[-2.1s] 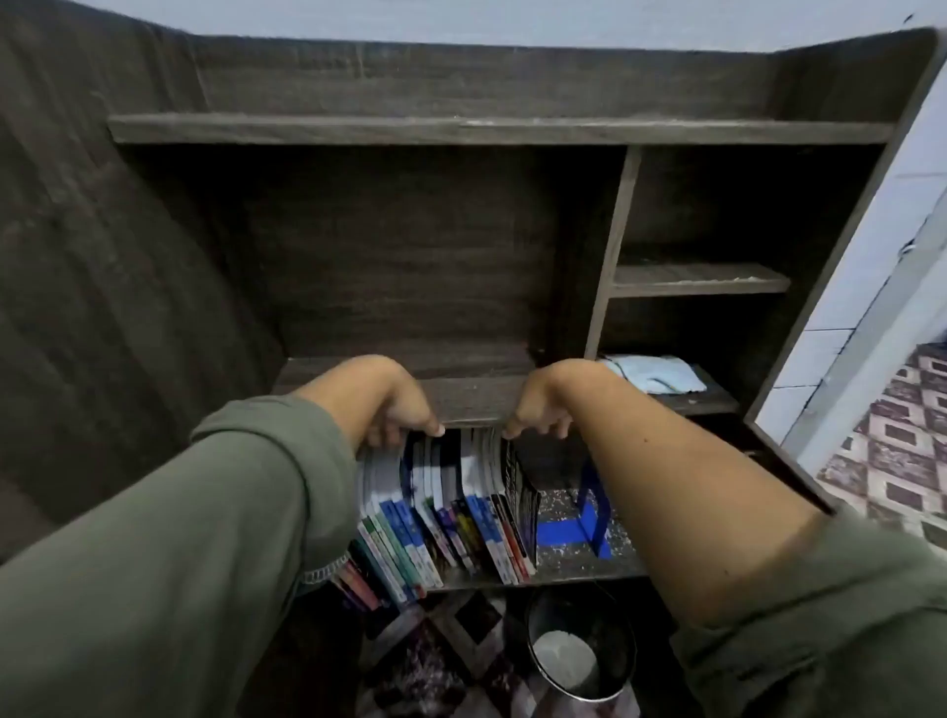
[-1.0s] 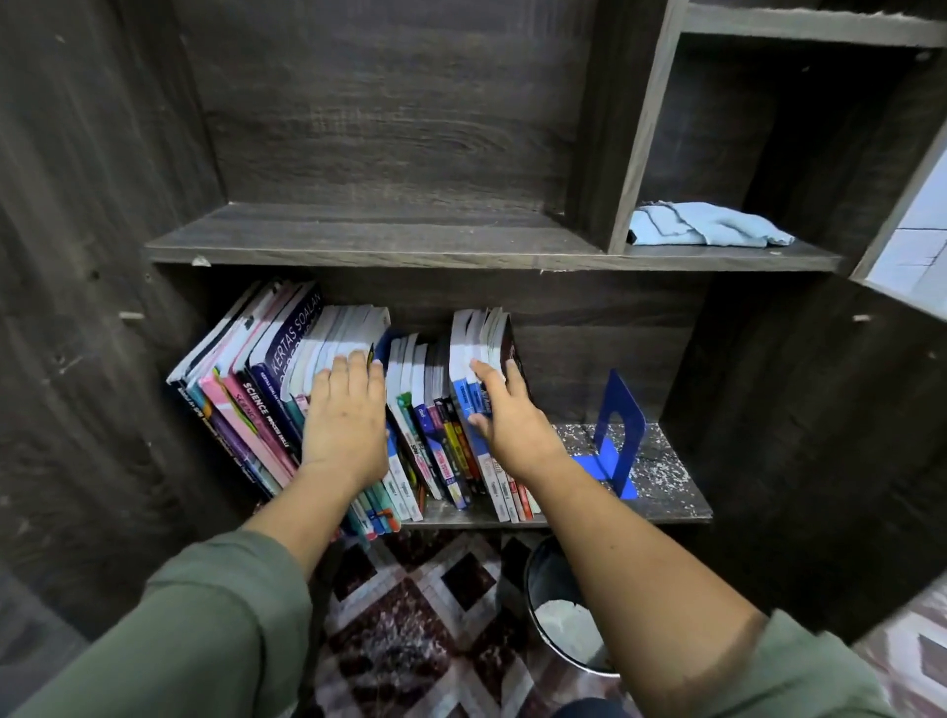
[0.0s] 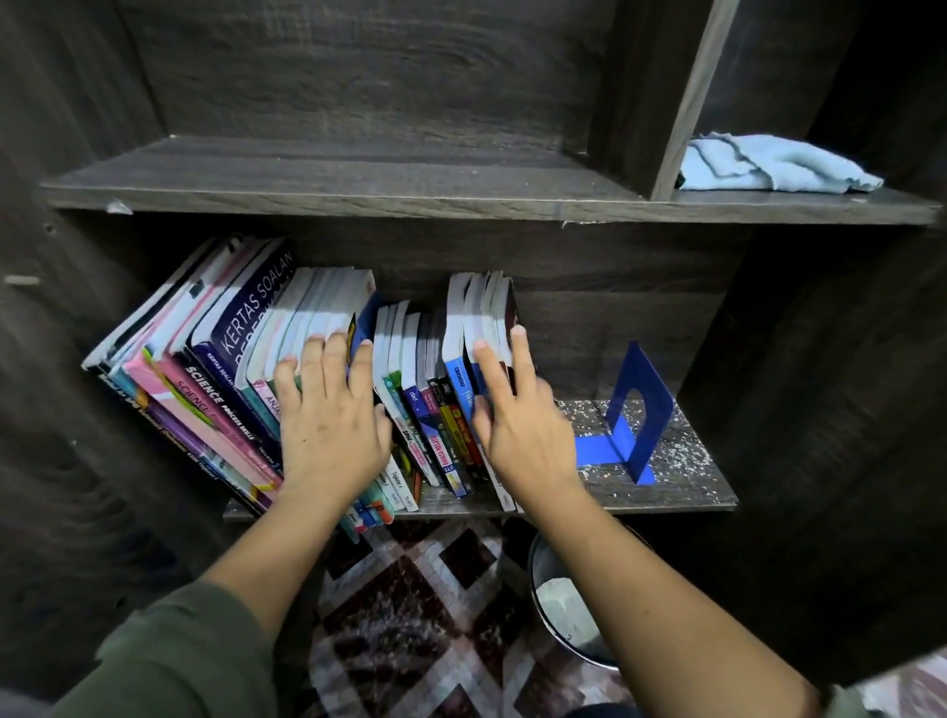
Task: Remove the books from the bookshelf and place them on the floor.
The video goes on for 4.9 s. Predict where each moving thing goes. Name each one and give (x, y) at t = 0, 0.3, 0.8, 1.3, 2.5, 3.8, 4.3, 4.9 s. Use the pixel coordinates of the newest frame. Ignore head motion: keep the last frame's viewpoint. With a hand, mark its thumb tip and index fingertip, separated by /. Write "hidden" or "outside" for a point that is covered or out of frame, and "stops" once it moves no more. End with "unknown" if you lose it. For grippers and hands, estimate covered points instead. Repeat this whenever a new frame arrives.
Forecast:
stack of books with black Hot Tips cover: (497, 363) (498, 360) (509, 363) (521, 368) (716, 536) outside outside outside
left hand: (373, 413)/(346, 352) (372, 412)/(346, 353) (373, 413)/(345, 354) (373, 413)/(346, 355) (677, 433)/(651, 437) (794, 702)/(778, 700) unknown
right hand: (475, 397)/(485, 341) (480, 395)/(489, 354) (511, 402)/(497, 345) (485, 403)/(504, 345) (661, 557)/(697, 519) outside unknown

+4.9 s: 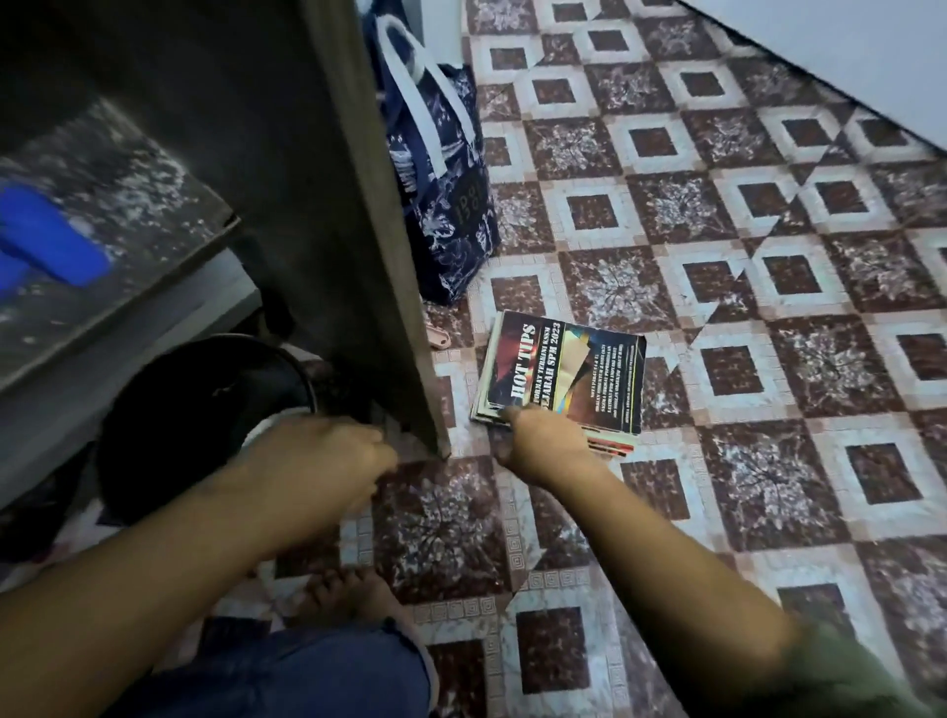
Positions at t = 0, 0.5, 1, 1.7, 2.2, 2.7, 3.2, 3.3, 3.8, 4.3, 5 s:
left hand: (377, 488)/(393, 469) outside unknown
right hand: (497, 445)/(499, 410) outside unknown

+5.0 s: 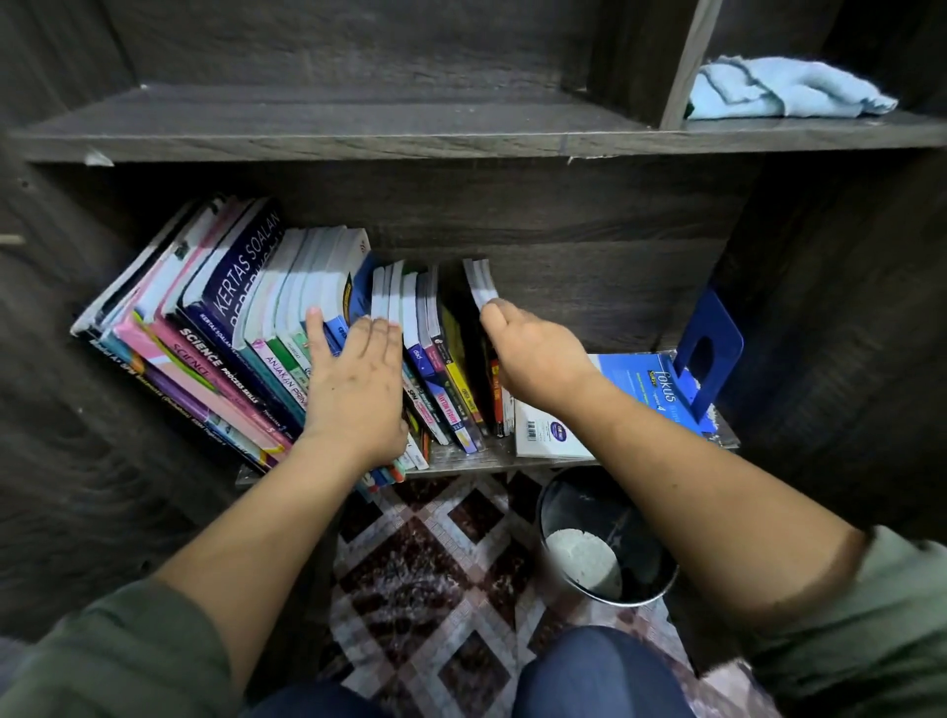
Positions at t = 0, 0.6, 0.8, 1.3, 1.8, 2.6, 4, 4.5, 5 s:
small books with red Cerita Hantu cover: (493, 348) (562, 374) (565, 387) (584, 391) (584, 391) (584, 391) (584, 391) (608, 376) (622, 329)
small books with dark illustrated cover: (451, 355) (451, 355) (451, 355) (451, 355) (449, 337) (521, 350) (606, 361) (612, 342) (641, 302)
left hand: (407, 407)/(392, 311) (409, 411)/(392, 312) (409, 409)/(391, 310) (406, 408)/(391, 310) (399, 407)/(391, 310) (448, 373)/(387, 316) (563, 412)/(571, 357) (563, 376)/(573, 347) (556, 328)/(563, 295)
right hand: (510, 351)/(488, 318) (636, 401)/(611, 374) (639, 433)/(623, 410) (452, 384)/(433, 315) (448, 372)/(426, 320) (551, 345)/(550, 349) (608, 406)/(609, 352) (610, 376)/(605, 336) (629, 333)/(623, 299)

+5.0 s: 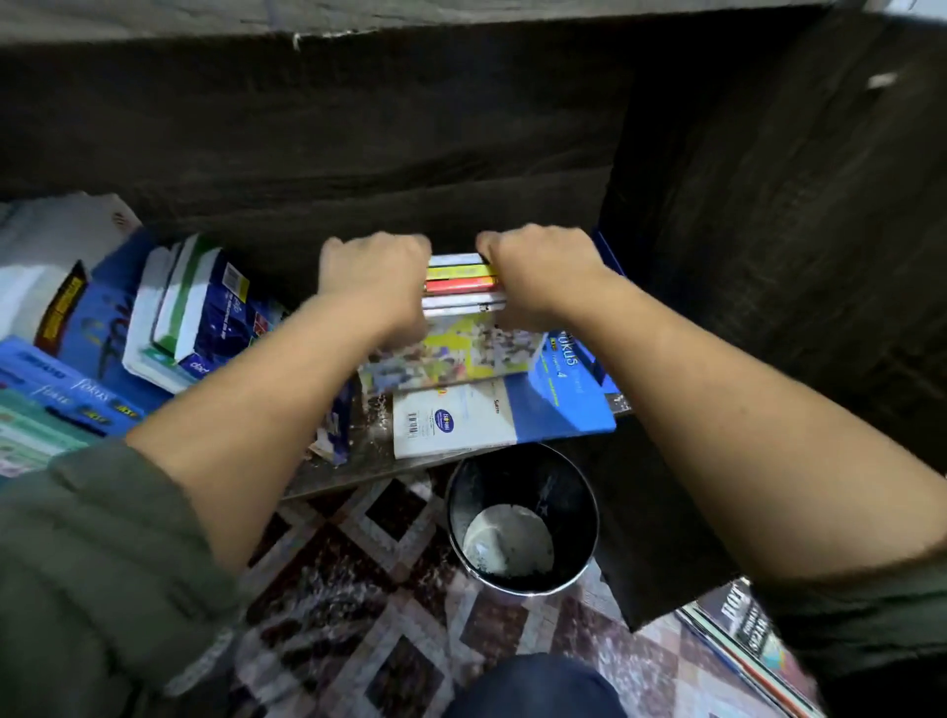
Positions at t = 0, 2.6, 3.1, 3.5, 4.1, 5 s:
blue and white Fokus textbook: (503, 403) (503, 403) (503, 403) (500, 385) (496, 361) (427, 448)
small books with red Cerita Hantu cover: (459, 303) outside hidden hidden hidden hidden
small books with dark illustrated cover: (459, 266) (752, 698) hidden hidden hidden hidden
left hand: (408, 304)/(412, 260) (733, 574)/(716, 563) (412, 479)/(408, 427) (311, 443)/(278, 379) (239, 439)/(194, 341) (146, 422)/(71, 323)
right hand: (499, 299)/(488, 256) outside/(708, 683) (527, 489)/(523, 437) (478, 457)/(445, 413) (507, 388)/(485, 362) (385, 427)/(352, 361)

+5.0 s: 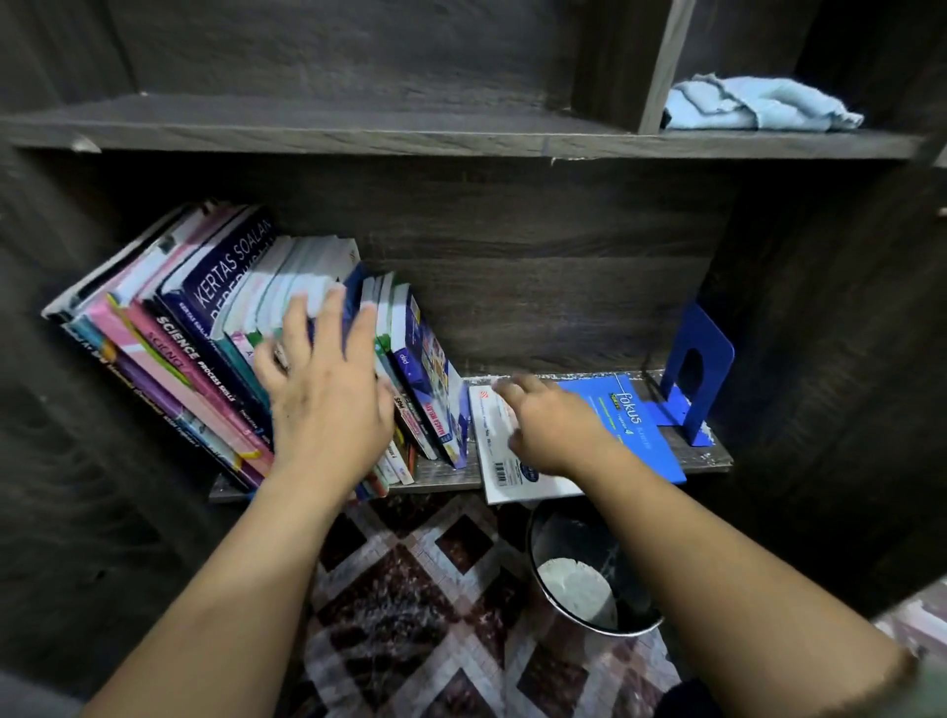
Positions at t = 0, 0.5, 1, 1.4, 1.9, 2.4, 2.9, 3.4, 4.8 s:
purple and white Bahasa books: (429, 370) (428, 386) (464, 364) (516, 371) (545, 413) (546, 412) (537, 443) stops
pink book with green and white spine: (394, 363) (394, 363) (394, 363) (394, 363) (394, 363) (394, 363) (391, 385) (452, 374) (574, 372)
gray paperback book: (377, 348) (377, 348) (377, 348) (377, 348) (377, 348) (377, 348) (377, 348) (377, 348) (414, 385)
left hand: (378, 383)/(356, 308) (337, 399)/(305, 302) (339, 404)/(307, 305) (346, 406)/(308, 306) (360, 408)/(309, 305) (352, 402)/(308, 302) (333, 393)/(306, 304) (367, 378)/(308, 302) (341, 390)/(306, 301)
right hand: (516, 430)/(495, 375) (435, 358)/(390, 310) (491, 369)/(476, 363) (574, 368)/(555, 350) (620, 453)/(601, 413) (554, 451)/(540, 430) (405, 357)/(361, 316) (490, 339)/(471, 322) (437, 351)/(434, 345)

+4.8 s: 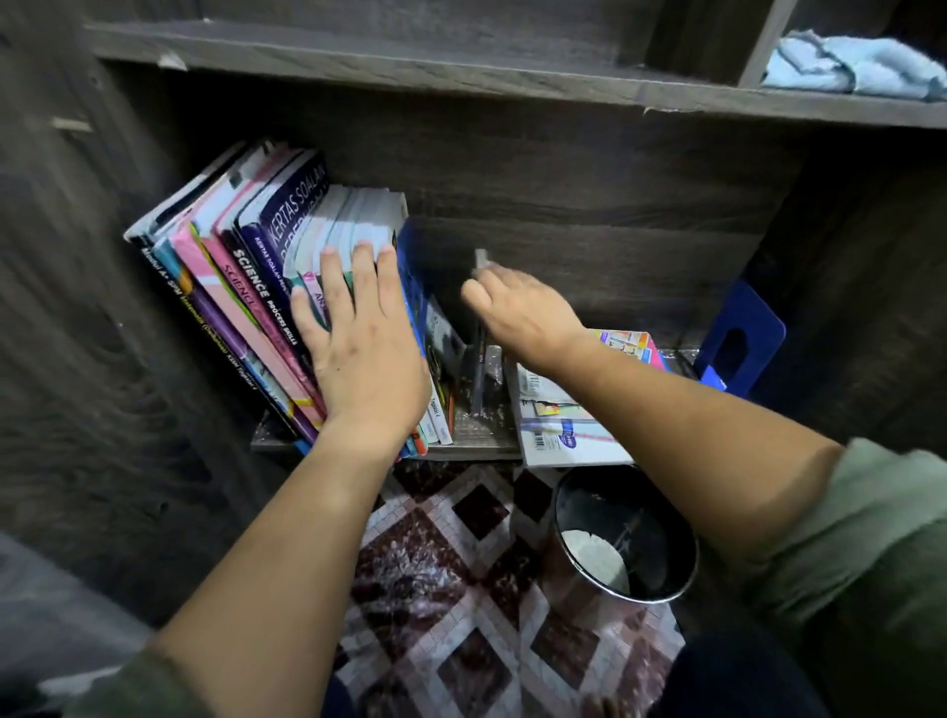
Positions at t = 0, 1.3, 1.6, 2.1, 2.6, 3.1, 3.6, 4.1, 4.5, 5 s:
purple and white Bahasa books: (555, 397) (555, 397) (555, 397) (579, 406) (585, 382) (595, 369) (632, 367) (872, 659) outside outside
pink book with green and white spine: (618, 355) (618, 355) (618, 355) (620, 329) (611, 364) (629, 339) (677, 342) outside outside outside
gray paperback book: (481, 338) (601, 365) (603, 355) (599, 354) (615, 339) (638, 326) (690, 332) outside outside outside
left hand: (398, 341)/(374, 246) (570, 429)/(573, 355) (575, 421)/(578, 354) (562, 407)/(567, 361) (555, 371)/(571, 331) (598, 383)/(591, 334) (630, 377)/(628, 324) (896, 660)/(923, 590) outside (878, 594)/(853, 584)
right hand: (492, 310)/(486, 304) (608, 439)/(617, 367) (602, 431)/(614, 368) (597, 416)/(615, 356) (616, 388)/(625, 344) (638, 373)/(632, 317) (657, 383)/(672, 324) (899, 682)/outside outside outside

